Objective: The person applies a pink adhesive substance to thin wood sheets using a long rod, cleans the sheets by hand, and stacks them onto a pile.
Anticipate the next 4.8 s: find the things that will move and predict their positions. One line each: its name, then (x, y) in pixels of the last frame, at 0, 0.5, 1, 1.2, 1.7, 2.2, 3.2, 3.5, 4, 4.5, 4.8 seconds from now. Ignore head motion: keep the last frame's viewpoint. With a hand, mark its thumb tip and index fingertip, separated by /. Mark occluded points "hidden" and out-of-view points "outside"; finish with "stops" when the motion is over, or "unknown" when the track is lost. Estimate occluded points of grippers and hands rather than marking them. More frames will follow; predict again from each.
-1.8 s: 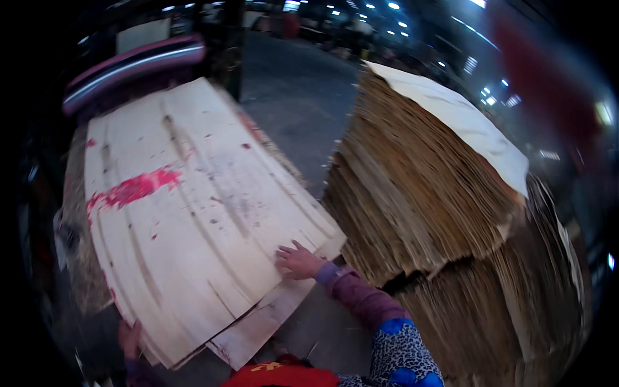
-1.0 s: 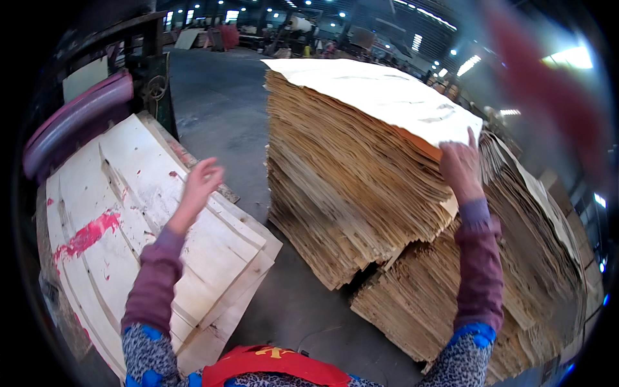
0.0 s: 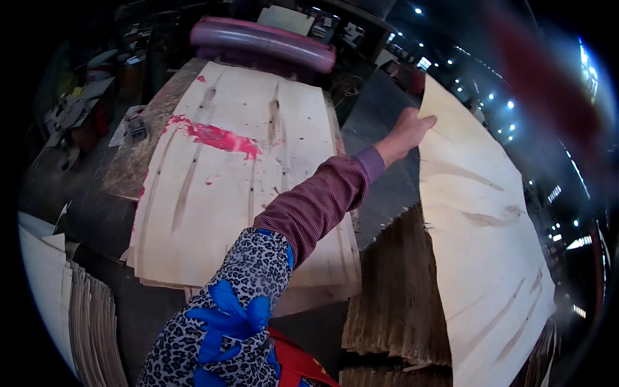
veneer sheet with a broad pink stain: (247, 164) (247, 164) (247, 164) (247, 164) (247, 164) (247, 164) (247, 164) (247, 164) (247, 164) (320, 229) (320, 231)
pale veneer sheet with brown streaks: (484, 232) (431, 211) (434, 261) (413, 252) (385, 236) (328, 233) (295, 141) (292, 123) hidden hidden hidden
left hand: (438, 120)/(438, 121) (320, 107)/(332, 110) (240, 113)/(252, 107) (213, 120)/(227, 115) (140, 202)/(146, 181) (137, 311)/(134, 296) (188, 148)/(184, 146) (202, 116)/(199, 123) (165, 295)/(158, 291) (230, 324)/(219, 313) (219, 289)/(205, 281)
right hand: outside (429, 361)/(433, 351) outside outside/(468, 377) (471, 336)/(472, 324) (427, 281)/(423, 274) (386, 167)/(386, 167) (382, 134)/(385, 134) (412, 272)/(409, 271) (408, 301)/(401, 299) (424, 286)/(417, 282)

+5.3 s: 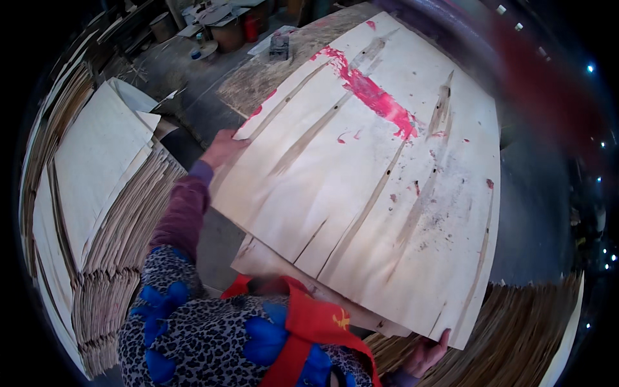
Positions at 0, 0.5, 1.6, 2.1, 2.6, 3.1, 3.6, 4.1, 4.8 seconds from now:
veneer sheet with a broad pink stain: (377, 160) (367, 151) (427, 151) (384, 115) (399, 89) (404, 67) (427, 63) hidden hidden
narrow veneer strip: hidden hidden hidden hidden hidden hidden hidden (386, 184) (374, 193)
left hand: (246, 146)/(243, 138) (191, 183)/(211, 183) (140, 41)/(150, 34) (219, 23)/(222, 24) (265, 27)/(267, 29) (306, 20)/(306, 25) (244, 138)/(238, 127) (253, 175)/(251, 163) (301, 268)/(307, 262)
right hand: (449, 329)/(447, 319) (433, 320)/(428, 312) (538, 311)/(540, 298) (505, 255)/(506, 245) (488, 209)/(490, 203) (482, 142)/(468, 139) (393, 256)/(415, 254) (370, 233)/(402, 238) (340, 259)/(348, 239)

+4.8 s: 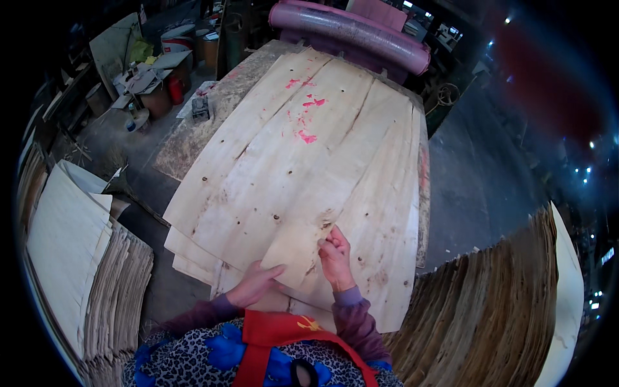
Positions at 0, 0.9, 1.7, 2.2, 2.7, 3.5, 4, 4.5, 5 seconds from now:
knotty veneer sheet with small pink specks: (305, 169) (305, 169) (302, 199) (306, 191) (302, 168) (313, 138) (316, 135) stops
narrow veneer strip: (329, 174) (321, 107) hidden hidden hidden hidden hidden hidden hidden
left hand: (283, 266)/(288, 261) (301, 134)/(300, 142) (167, 177)/(159, 175) (172, 190)/(166, 188) (171, 209)/(171, 211) (188, 171)/(190, 175) (186, 171)/(187, 174) (189, 176)/(190, 177) (190, 181)/(191, 182)
right hand: (321, 244)/(321, 222) (356, 252)/(353, 246) (391, 309)/(388, 305) (376, 325)/(370, 322) (401, 307)/(398, 301) (408, 260)/(401, 255) stops

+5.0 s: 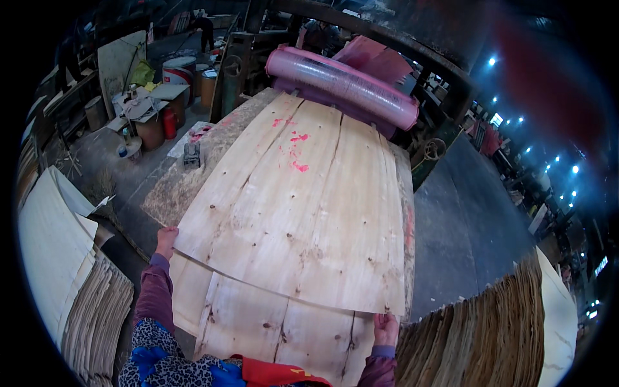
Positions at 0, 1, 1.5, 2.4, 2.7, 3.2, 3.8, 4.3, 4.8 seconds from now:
left hand: (175, 229)/(176, 229) (173, 241)/(176, 244) (175, 243)/(176, 247) stops
right hand: (389, 313)/(387, 309) (385, 313)/(384, 312) (384, 314)/(382, 313) (384, 316)/(382, 314) (382, 316)/(379, 313) (378, 314)/(374, 312) (376, 313)/(373, 312) (378, 310)/(374, 308) (375, 310)/(370, 307)

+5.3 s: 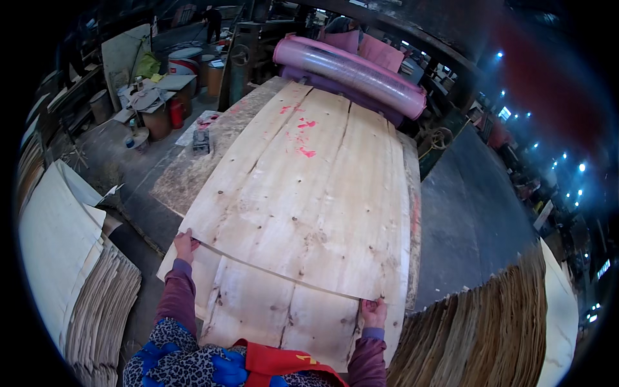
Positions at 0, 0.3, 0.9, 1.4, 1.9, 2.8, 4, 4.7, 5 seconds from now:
knotty veneer sheet with small pink specks: (309, 181) (313, 181) (307, 184) (293, 181) (292, 181) (276, 179) (275, 184) (286, 257) (286, 257)
left hand: (191, 228)/(190, 233) (197, 229)/(194, 232) (199, 232)/(195, 236) (201, 232)/(197, 236) (204, 233)/(201, 233) (204, 232)/(200, 233) (200, 234)/(197, 237) (157, 265)/(160, 265) (127, 288)/(131, 287)
right hand: (381, 299)/(376, 295) (381, 299)/(375, 295) (380, 299)/(375, 295) (382, 299)/(377, 294) (386, 297)/(381, 293) (386, 297)/(380, 292) (389, 297)/(385, 293) (393, 302)/(390, 302) (375, 305)/(373, 304)

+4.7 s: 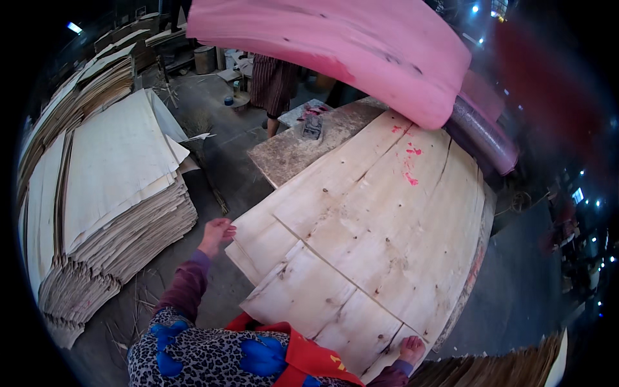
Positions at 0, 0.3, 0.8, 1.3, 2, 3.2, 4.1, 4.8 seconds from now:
veneer sheet with a broad pink stain: (348, 44) (348, 44) (348, 44) (348, 44) (348, 44) (348, 44) (302, 174) (291, 173)
left hand: (227, 222)/(230, 222) (186, 230)/(189, 230) (185, 223)/(186, 222) (188, 216)/(189, 218) (205, 222)/(207, 223) (209, 221)/(208, 224) (219, 251)/(225, 261) (213, 241)/(230, 249)
right hand: (421, 339)/(419, 337) (407, 334)/(406, 333) (384, 376)/(382, 376) (328, 347)/(327, 347) (321, 341)/(320, 340) (300, 349)/(299, 345) (291, 339)/(283, 336) (285, 328)/(279, 325)

